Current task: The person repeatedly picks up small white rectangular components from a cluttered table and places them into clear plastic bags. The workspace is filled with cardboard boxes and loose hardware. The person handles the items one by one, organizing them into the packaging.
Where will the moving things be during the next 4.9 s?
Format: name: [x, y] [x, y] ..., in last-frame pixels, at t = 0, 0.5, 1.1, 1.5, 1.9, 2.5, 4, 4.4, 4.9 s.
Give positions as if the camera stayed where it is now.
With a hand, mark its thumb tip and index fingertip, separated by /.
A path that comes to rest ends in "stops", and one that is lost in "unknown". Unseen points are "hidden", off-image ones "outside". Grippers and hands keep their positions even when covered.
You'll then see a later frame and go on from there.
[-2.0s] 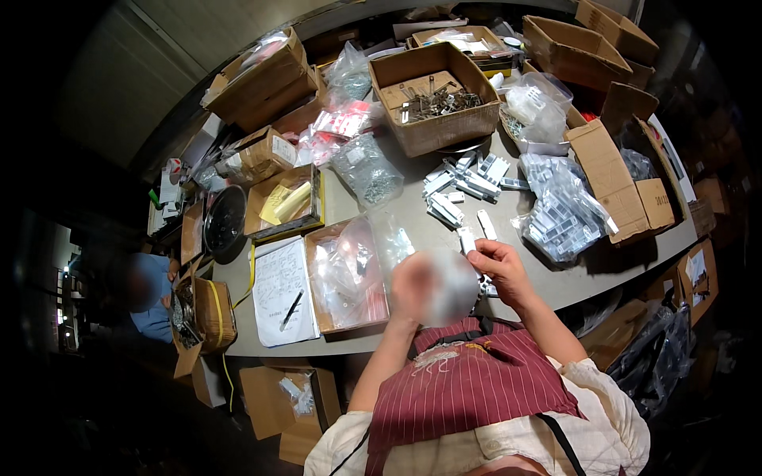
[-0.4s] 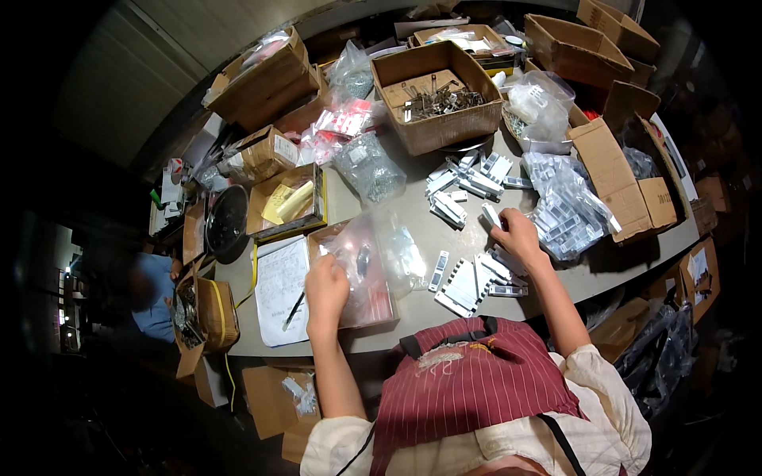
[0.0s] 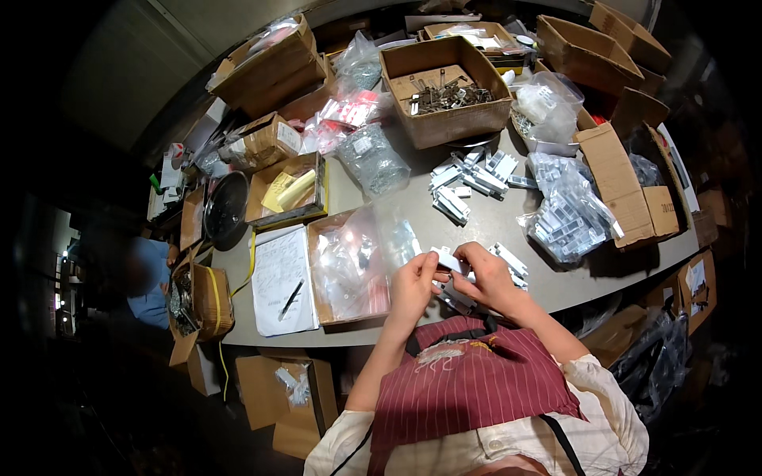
white rectangular latch component: [449, 261] [455, 271] [476, 256] [474, 269] [512, 240] hidden hidden hidden hidden
white rectangular latch component: hidden hidden hidden hidden hidden [458, 200] [472, 257] [488, 264] hidden
left hand: [435, 257]/[442, 259] [445, 271]/[453, 272] [433, 266]/[447, 275] [458, 296]/[453, 294] [324, 274]/[322, 279] [361, 258]/[365, 243] [468, 279]/[464, 285] [454, 305]/[458, 310] [446, 283]/[450, 293]
right hand: [457, 276]/[460, 255] [461, 282]/[465, 269] [476, 255]/[474, 253] [476, 261]/[471, 257] [513, 244]/[513, 233] [463, 214]/[471, 205] [473, 258]/[467, 252] [491, 261]/[486, 258] [464, 241]/[467, 233]

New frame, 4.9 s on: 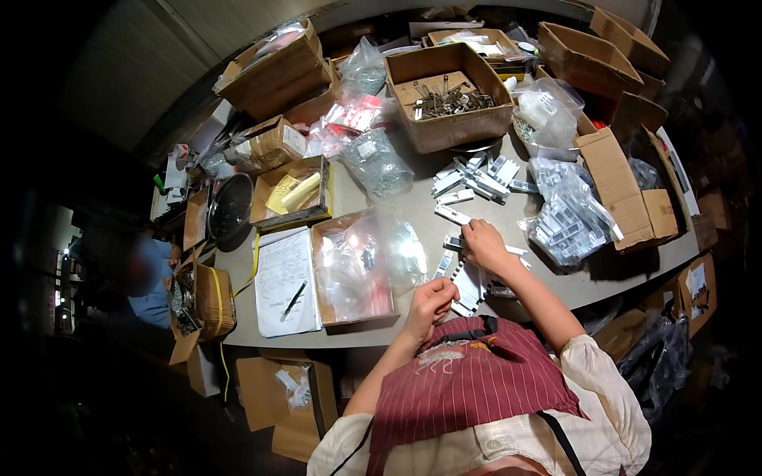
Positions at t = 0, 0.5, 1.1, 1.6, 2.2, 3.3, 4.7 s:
white rectangular latch component: [455, 243] [451, 263] [450, 265] [482, 253] [472, 259] hidden hidden
white rectangular latch component: [478, 232] [478, 232] [478, 232] [478, 232] [478, 232] [476, 235] [448, 266]
left hand: [448, 285]/[452, 295] [433, 260]/[442, 270] [434, 264]/[445, 276] [420, 266]/[435, 277] [477, 276]/[471, 290] [363, 252]/[360, 249] [436, 271]/[442, 274]
right hand: [465, 245]/[469, 237] [455, 269]/[450, 269] [458, 264]/[452, 268] [488, 239]/[474, 241] [473, 249]/[466, 250] [494, 235]/[492, 228] [450, 282]/[450, 268]

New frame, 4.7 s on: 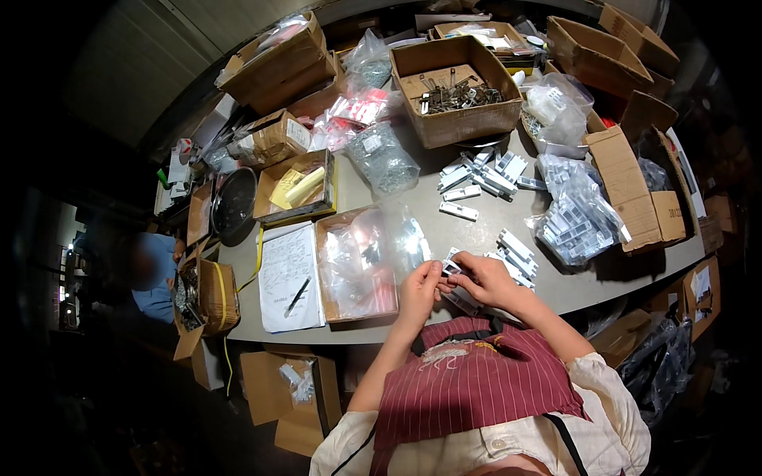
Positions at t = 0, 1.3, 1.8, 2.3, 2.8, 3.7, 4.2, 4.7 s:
white rectangular latch component: [454, 264] [472, 270] [475, 279] [476, 284] hidden hidden hidden hidden
white rectangular latch component: [458, 211] [458, 211] [458, 211] [458, 211] [458, 211] [460, 247] [464, 264] [485, 245]
left hand: [442, 268]/[447, 271] [460, 284]/[458, 292] [476, 303]/[465, 306] [462, 308]/[456, 318] [346, 255]/[341, 260] [442, 249]/[438, 245] [463, 262]/[458, 273] [431, 260]/[433, 275]
right hand: [456, 280]/[456, 266] [473, 251]/[467, 255] [468, 259]/[466, 263] [463, 264]/[465, 271] [485, 239]/[490, 235] [463, 250]/[457, 253] [472, 258]/[462, 271] [487, 236]/[478, 249]

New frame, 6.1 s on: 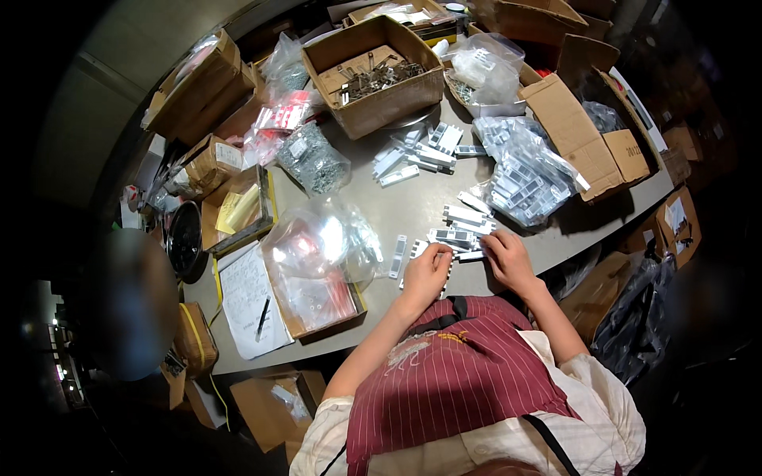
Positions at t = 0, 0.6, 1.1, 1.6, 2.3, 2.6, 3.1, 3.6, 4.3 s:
white rectangular latch component: hidden hidden hidden hidden hidden hidden [440, 226] [453, 240] [435, 255]
left hand: [447, 256]/[448, 254] [460, 267]/[460, 255] [465, 265]/[468, 256] [476, 265]/[472, 260] [416, 245]/[412, 276] [430, 248]/[428, 266] [449, 255]/[440, 260] [411, 274]/[425, 280] [409, 243]/[415, 258]
right hand: [491, 255]/[486, 242] [488, 264]/[487, 252] [488, 259]/[487, 248] [487, 237]/[487, 233] [434, 172]/[443, 172] [444, 181]/[441, 184] [441, 228]/[444, 229] [450, 235]/[446, 239] [436, 245]/[432, 250]

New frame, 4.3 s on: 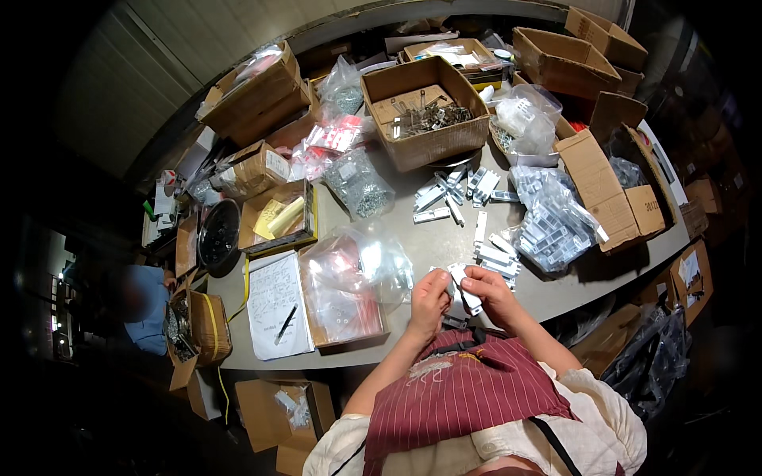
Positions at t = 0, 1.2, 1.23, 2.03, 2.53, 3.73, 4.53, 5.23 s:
white rectangular latch component: [481, 226] [441, 259] [445, 266] [460, 271] [463, 253] stops
white rectangular latch component: [432, 215] [432, 215] [432, 215] [432, 215] [432, 215] [468, 296] [479, 289] [474, 281]
left hand: [442, 274]/[445, 288] [436, 256]/[428, 260] [439, 256]/[430, 262] [462, 291]/[454, 297] [328, 255]/[328, 265] [462, 276]/[461, 287] [477, 285]/[475, 294] [464, 282]/[475, 289]
right hand: [466, 278]/[462, 283] [445, 272]/[457, 257] [441, 278]/[453, 262] [456, 268]/[458, 274] [464, 246]/[471, 240] [469, 290]/[473, 300] [481, 304]/[491, 293] [481, 288]/[487, 285]

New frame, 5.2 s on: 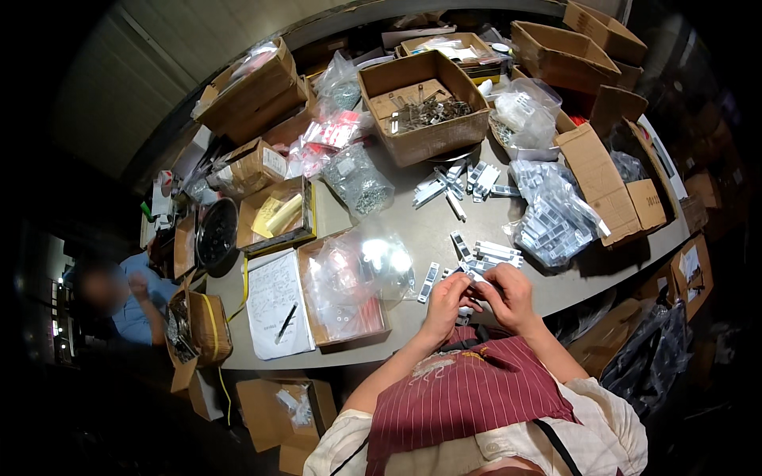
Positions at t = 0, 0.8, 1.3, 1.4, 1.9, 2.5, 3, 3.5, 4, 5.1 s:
white rectangular latch component: [475, 277] [483, 271] [476, 285] [481, 279] [465, 254] hidden hidden hidden hidden hidden
white rectangular latch component: hidden hidden hidden hidden hidden [445, 211] [454, 262] [456, 260] [475, 246] hidden
white rectangular latch component: [505, 190] [505, 190] [505, 190] [505, 190] [505, 190] [505, 190] [505, 190] [505, 190] [505, 190] [480, 230]
left hand: [464, 278]/[476, 285] [484, 302]/[473, 303] [451, 312]/[447, 313] [424, 309]/[420, 312] [347, 267]/[343, 265] [355, 266]/[361, 255] [418, 248]/[429, 262] [462, 286]/[452, 287] [360, 302]/[363, 307] [419, 269]/[423, 266]
right hand: [482, 284]/[488, 281] [485, 265]/[483, 264] [476, 275]/[464, 278] [480, 271]/[469, 272] [470, 259]/[470, 252] [443, 223]/[447, 217] [457, 269]/[455, 268] [457, 261]/[455, 264] [477, 247]/[476, 252] [477, 217]/[469, 218]

